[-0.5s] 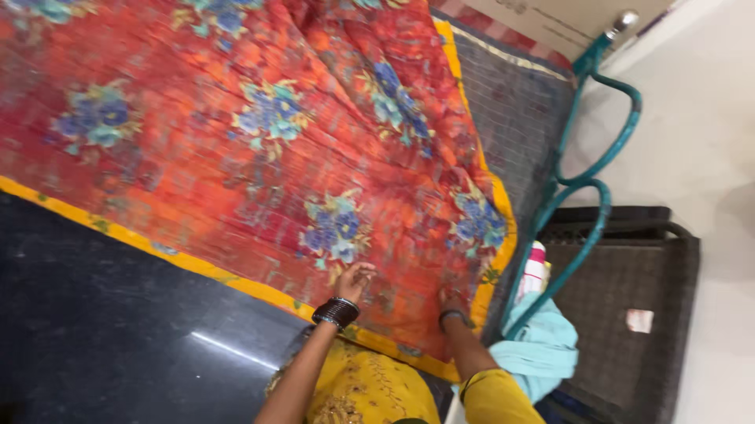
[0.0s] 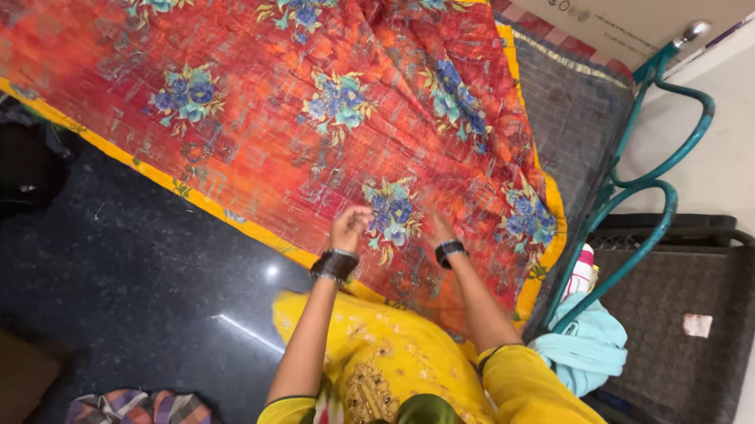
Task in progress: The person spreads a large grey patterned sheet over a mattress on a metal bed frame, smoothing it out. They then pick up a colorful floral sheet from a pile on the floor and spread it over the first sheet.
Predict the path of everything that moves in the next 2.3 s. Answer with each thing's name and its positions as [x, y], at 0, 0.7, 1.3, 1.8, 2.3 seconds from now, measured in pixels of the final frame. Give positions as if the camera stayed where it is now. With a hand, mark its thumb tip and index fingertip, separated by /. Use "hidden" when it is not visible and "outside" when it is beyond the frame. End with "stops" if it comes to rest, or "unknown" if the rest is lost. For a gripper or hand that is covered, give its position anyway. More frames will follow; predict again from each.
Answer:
left hand: [366, 220]/[366, 214] [399, 168]/[404, 161] [441, 163]/[439, 157] [458, 192]/[442, 164] [488, 175]/[484, 147]
right hand: [412, 231]/[428, 199] [444, 148]/[457, 128] [516, 112]/[516, 102] [502, 93]/[511, 75] [639, 72]/[656, 75]

